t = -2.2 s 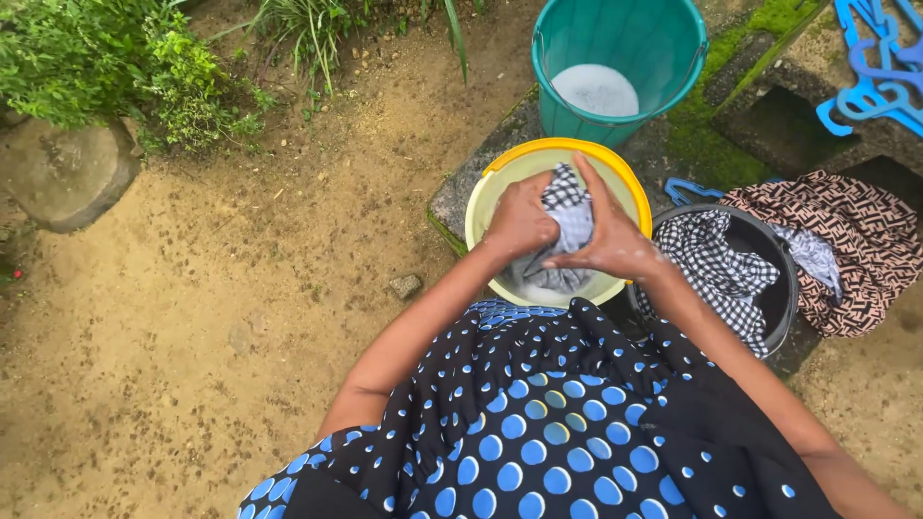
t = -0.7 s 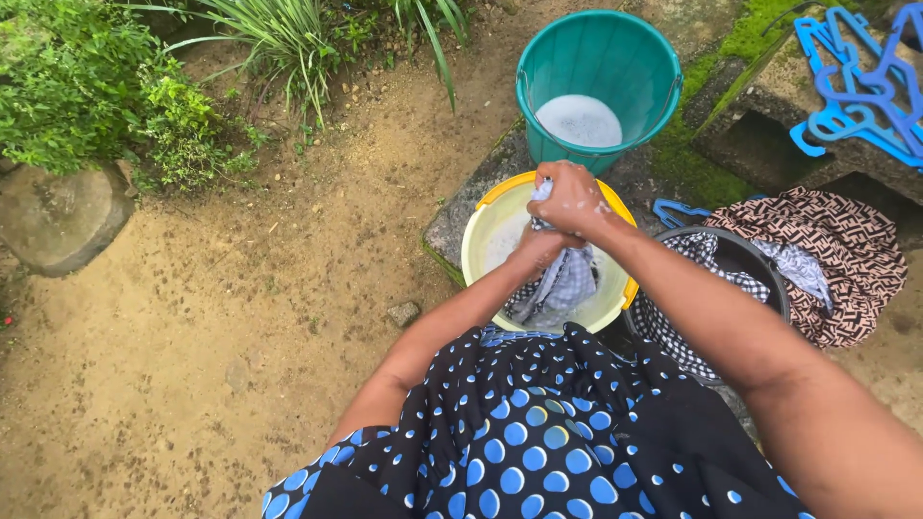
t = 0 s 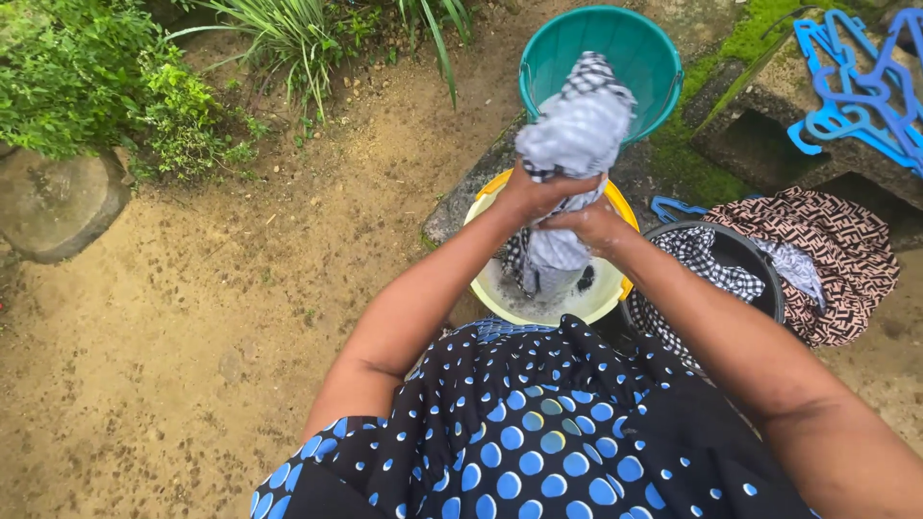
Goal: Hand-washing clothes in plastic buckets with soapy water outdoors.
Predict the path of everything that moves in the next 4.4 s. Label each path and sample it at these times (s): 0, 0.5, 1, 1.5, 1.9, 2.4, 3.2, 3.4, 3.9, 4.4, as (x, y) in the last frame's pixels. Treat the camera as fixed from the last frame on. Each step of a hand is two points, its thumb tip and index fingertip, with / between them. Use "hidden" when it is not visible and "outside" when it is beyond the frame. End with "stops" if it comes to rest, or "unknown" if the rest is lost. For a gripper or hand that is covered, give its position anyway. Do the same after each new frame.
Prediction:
black-and-white checkered garment with pale blue inside: (567, 166) (568, 161) (522, 152) (519, 174) (519, 165) (532, 190) (531, 176) (530, 181) (543, 202) (731, 217)
left hand: (595, 179)/(593, 146) (591, 190)/(589, 156) (579, 222)/(582, 194) (575, 203)/(577, 187) (580, 195)/(584, 183) (570, 208)/(571, 163) (577, 215)/(584, 181) (580, 227)/(579, 207) (591, 249)/(577, 238) (716, 317)/(719, 283)
right hand: (543, 227)/(540, 181) (548, 215)/(549, 183) (525, 181)/(534, 133) (538, 252)/(549, 186) (566, 223)/(559, 208) (633, 173)/(587, 164) (586, 232)/(555, 196) (556, 252)/(543, 232) (553, 270)/(550, 249) (720, 281)/(740, 242)

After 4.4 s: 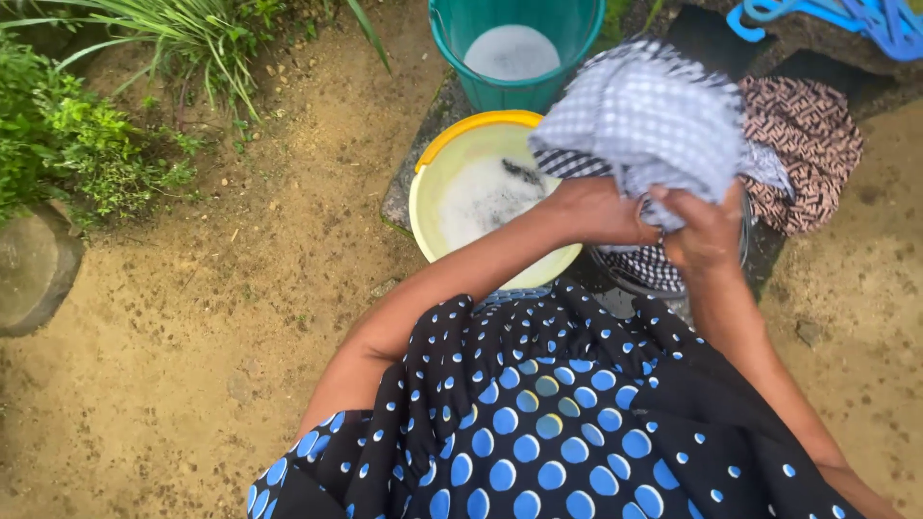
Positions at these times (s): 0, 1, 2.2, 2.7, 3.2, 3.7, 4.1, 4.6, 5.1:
black-and-white checkered garment with pale blue inside: (646, 127) (617, 197) stops
small black cloth: (522, 174) (522, 174) (488, 192) (491, 194) (479, 214) (473, 201) (479, 235) (487, 233) (482, 195)
left hand: (658, 233)/(659, 196) (466, 199)/(464, 193) (479, 185)/(496, 188) (471, 175)/(482, 178) (478, 192)/(487, 200) (465, 175)/(474, 181) (460, 184)/(477, 190) (464, 187)/(474, 197) (477, 195)/(464, 171)
right hand: (656, 195)/(669, 148) (565, 209)/(580, 178) (482, 190)/(498, 204) (500, 153)/(497, 158) (447, 250)/(463, 235) (481, 170)/(478, 178) (448, 222)/(456, 219) (481, 191)/(487, 199) (509, 168)/(510, 156)

